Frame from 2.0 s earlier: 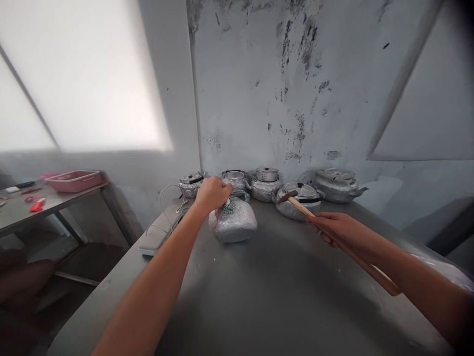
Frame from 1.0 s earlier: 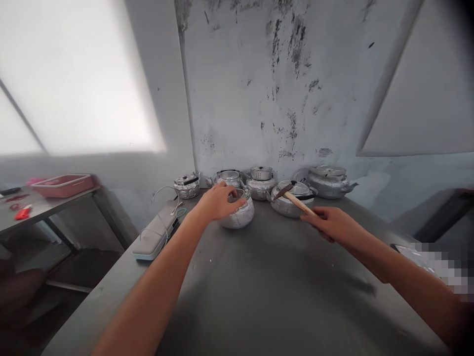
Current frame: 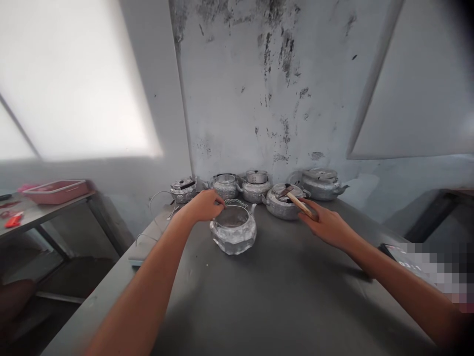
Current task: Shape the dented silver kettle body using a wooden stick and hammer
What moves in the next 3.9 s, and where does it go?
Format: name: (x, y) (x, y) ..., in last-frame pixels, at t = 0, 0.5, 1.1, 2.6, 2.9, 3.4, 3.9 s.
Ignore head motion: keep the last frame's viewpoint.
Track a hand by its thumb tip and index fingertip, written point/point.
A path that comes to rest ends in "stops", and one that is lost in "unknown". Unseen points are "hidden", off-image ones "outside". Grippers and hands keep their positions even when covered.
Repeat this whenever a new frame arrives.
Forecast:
wooden-handled hammer: (318, 218) (322, 216) (297, 229) (331, 239) (332, 236) (333, 236) (335, 241)
left hand: (220, 208)/(227, 212) (224, 206)/(227, 206) (224, 206)/(226, 207) (225, 208)/(226, 207) (243, 216)/(230, 200) (240, 225)/(234, 197) (240, 225)/(234, 198)
right hand: (298, 214)/(299, 201) (302, 211)/(305, 201) (276, 222)/(274, 206) (292, 221)/(303, 232) (297, 214)/(307, 227) (306, 208)/(312, 216) (301, 214)/(310, 221)

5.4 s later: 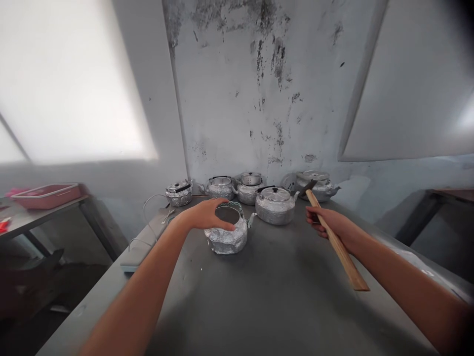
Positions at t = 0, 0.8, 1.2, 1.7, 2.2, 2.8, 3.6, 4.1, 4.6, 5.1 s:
wooden-handled hammer: (331, 234) (322, 228) (326, 227) (319, 242) (338, 239) (330, 245) (330, 244) (330, 243) (350, 238) (344, 234)
silver kettle with lid and black handle: (275, 206) (271, 208) (270, 209) (275, 214) (281, 217) (277, 217) (279, 212) (280, 209) (289, 211) (292, 219)
right hand: (303, 208)/(307, 216) (305, 205)/(297, 208) (307, 205)/(302, 205) (296, 214)/(293, 219) (307, 216)/(313, 221) (298, 226)/(294, 232) unknown

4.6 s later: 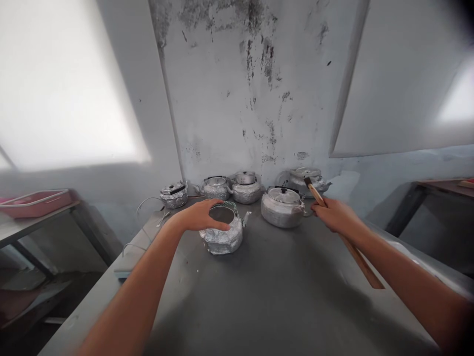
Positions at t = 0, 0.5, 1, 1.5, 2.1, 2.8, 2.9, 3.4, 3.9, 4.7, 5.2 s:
wooden-handled hammer: (341, 231) (335, 228) (327, 235) (308, 234) (299, 229) (291, 248) (290, 252) (289, 254) (324, 213) (314, 219) (321, 216)
silver kettle with lid and black handle: (282, 208) (286, 215) (280, 207) (282, 205) (282, 205) (282, 205) (282, 205) (282, 205) (282, 207) (271, 212) (265, 213)
right hand: (312, 207)/(311, 211) (309, 205)/(307, 207) (297, 216)/(296, 222) (288, 231)/(290, 236) (275, 228)/(288, 231) (279, 251)/(280, 253) (281, 256)/(278, 256) (279, 257)/(275, 255) (305, 210)/(302, 206) (300, 214)/(286, 208) (296, 207)/(296, 215)

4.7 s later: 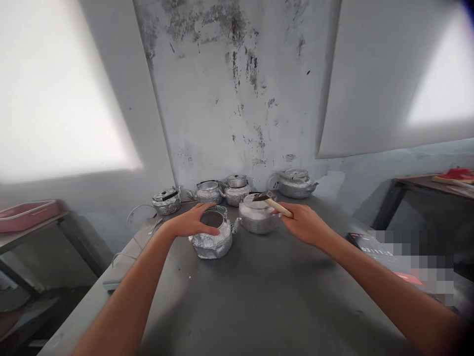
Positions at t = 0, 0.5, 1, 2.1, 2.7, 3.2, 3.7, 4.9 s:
wooden-handled hammer: (300, 219) (306, 216) (314, 210) (314, 209) (300, 223) (303, 215) (308, 203) (308, 207)
silver kettle with lid and black handle: (259, 214) (254, 215) (266, 218) (276, 221) (275, 220) (278, 219) (275, 212) (279, 213)
right hand: (287, 214)/(274, 209) (283, 207)/(284, 216) (296, 204)/(295, 207) (299, 208)/(289, 208) (269, 221)/(272, 219) (281, 210)/(287, 212) (291, 196)/(288, 199) (293, 200)/(285, 187)

